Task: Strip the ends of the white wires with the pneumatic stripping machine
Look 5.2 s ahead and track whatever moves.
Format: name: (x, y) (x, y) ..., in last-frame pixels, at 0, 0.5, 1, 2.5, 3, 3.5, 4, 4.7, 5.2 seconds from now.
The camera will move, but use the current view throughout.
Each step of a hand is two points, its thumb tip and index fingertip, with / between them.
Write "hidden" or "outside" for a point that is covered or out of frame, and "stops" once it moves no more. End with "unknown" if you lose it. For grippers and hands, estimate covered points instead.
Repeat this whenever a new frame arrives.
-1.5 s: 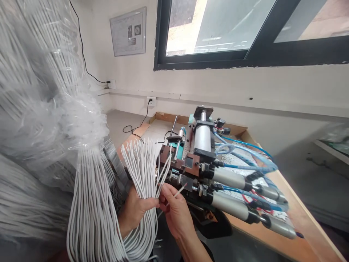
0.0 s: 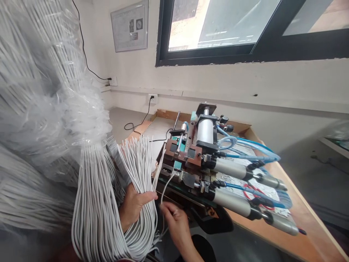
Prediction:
bunch of stripped white wires: (177, 201) (167, 183) (173, 191) (184, 201) (184, 198) (182, 189) (186, 196) (180, 192) (186, 198)
right hand: (160, 209)/(160, 210) (163, 187)/(159, 189) (173, 183)/(170, 185) (171, 188)/(169, 191) (171, 187)/(167, 187) (168, 181)/(163, 182) (171, 185)/(168, 188) (163, 185)/(160, 192) (173, 187)/(168, 189)

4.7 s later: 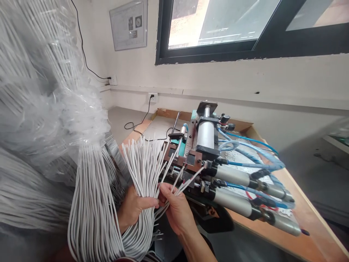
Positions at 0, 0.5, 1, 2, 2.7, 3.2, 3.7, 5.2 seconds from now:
bunch of stripped white wires: (180, 191) (187, 197) (180, 198) (181, 202) (180, 199) (188, 194) (187, 188) (184, 196)
left hand: (159, 202)/(159, 193) (155, 195)/(152, 190) (160, 207)/(159, 191) (157, 205)/(158, 194) (158, 204)/(157, 196) (157, 195)/(155, 187) (160, 195)/(159, 188) (155, 191)/(153, 187)
right hand: (163, 184)/(160, 191) (173, 186)/(169, 188) (164, 188)/(160, 189) (166, 192)/(163, 194) (163, 191)/(162, 192) (174, 181)/(174, 184) (171, 175)/(171, 181) (170, 186)/(167, 188)

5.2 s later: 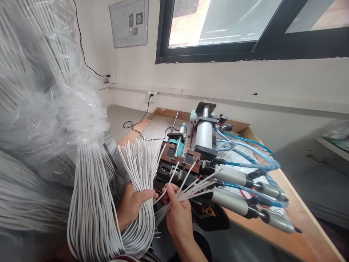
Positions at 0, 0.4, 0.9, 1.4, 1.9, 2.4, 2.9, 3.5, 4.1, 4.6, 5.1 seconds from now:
bunch of stripped white wires: (183, 196) (187, 190) (185, 198) (187, 192) (185, 200) (184, 189) (184, 203) (186, 193) (186, 206) (180, 197) (188, 196)
left hand: (154, 191)/(152, 187) (157, 190)/(154, 185) (160, 197)/(158, 190) (158, 193)/(156, 187) (156, 192)/(155, 183) (157, 193)/(156, 182) (155, 195)/(154, 190) stops
right hand: (169, 186)/(166, 188) (171, 180)/(171, 183) (169, 186)/(166, 188) (171, 181)/(168, 182) (170, 187)/(167, 189) (169, 180)/(164, 180) (170, 192)/(167, 194) (170, 184)/(166, 184) (171, 195)/(167, 195) (165, 189)/(161, 189) (173, 185)/(173, 189)

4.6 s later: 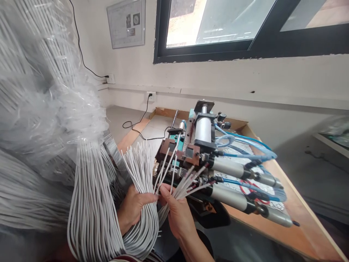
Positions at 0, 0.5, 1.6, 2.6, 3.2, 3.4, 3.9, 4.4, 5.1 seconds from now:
bunch of stripped white wires: (179, 194) (188, 193) (186, 201) (185, 192) (185, 200) (185, 199) (184, 200) (180, 192) (184, 187)
right hand: (164, 186)/(161, 187) (173, 183)/(172, 187) (171, 192)/(168, 197) (169, 185)/(166, 187) (172, 192)/(170, 195) (172, 190)/(170, 191) (170, 189)/(170, 190) (165, 186)/(163, 185) (168, 180)/(164, 180)

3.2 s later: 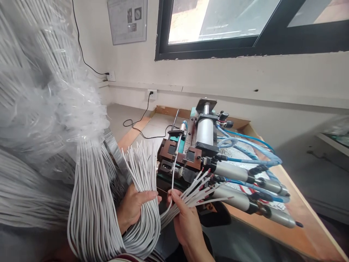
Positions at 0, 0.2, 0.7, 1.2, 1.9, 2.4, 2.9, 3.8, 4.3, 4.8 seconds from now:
bundle of white wires: (145, 183) (145, 183) (146, 182) (148, 182) (145, 180) (145, 180) (145, 181) (143, 179) (144, 180) (134, 174)
bunch of stripped white wires: (187, 199) (186, 198) (186, 199) (182, 191) (185, 186) (188, 199) (188, 198) (188, 195) (178, 214) (197, 217)
left hand: (156, 193)/(154, 187) (157, 195)/(155, 188) (159, 197)/(158, 188) (161, 199)/(160, 187) (159, 193)/(155, 183) (159, 191)/(156, 185) (158, 195)/(154, 185) (157, 191)/(155, 185) (155, 193)/(156, 183) (145, 180)/(143, 176)
right hand: (173, 192)/(171, 193) (173, 189)/(171, 190) (171, 188)/(170, 189) (166, 185)/(164, 184) (169, 179)/(165, 179) (173, 191)/(170, 190) (172, 191)/(170, 189) (172, 187)/(171, 187) (159, 209)/(158, 215) (177, 205)/(172, 207)

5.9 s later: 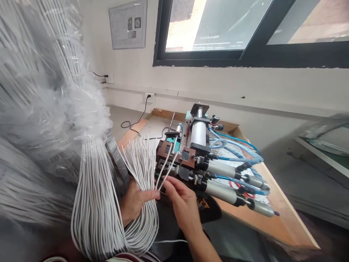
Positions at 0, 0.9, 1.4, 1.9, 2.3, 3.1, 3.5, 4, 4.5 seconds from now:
bundle of white wires: (145, 180) (147, 176) (146, 175) (144, 175) (143, 174) (145, 175) (143, 173) stops
bunch of stripped white wires: (165, 179) (173, 180) (183, 190) (178, 182) (184, 185) (180, 184) (185, 183) (182, 185) (186, 184)
left hand: (159, 193)/(156, 185) (159, 185)/(158, 180) (157, 184)/(157, 183) (157, 184)/(155, 180) (155, 181)/(154, 178) (159, 186)/(157, 176) (156, 182)/(154, 177) unknown
right hand: (169, 185)/(167, 183) (165, 176)/(162, 181) (168, 183)/(165, 187) (164, 180)/(159, 181) (171, 179)/(167, 179) (163, 180)/(160, 183) (170, 174)/(167, 177) (163, 179)/(158, 182) (169, 175)/(166, 178)

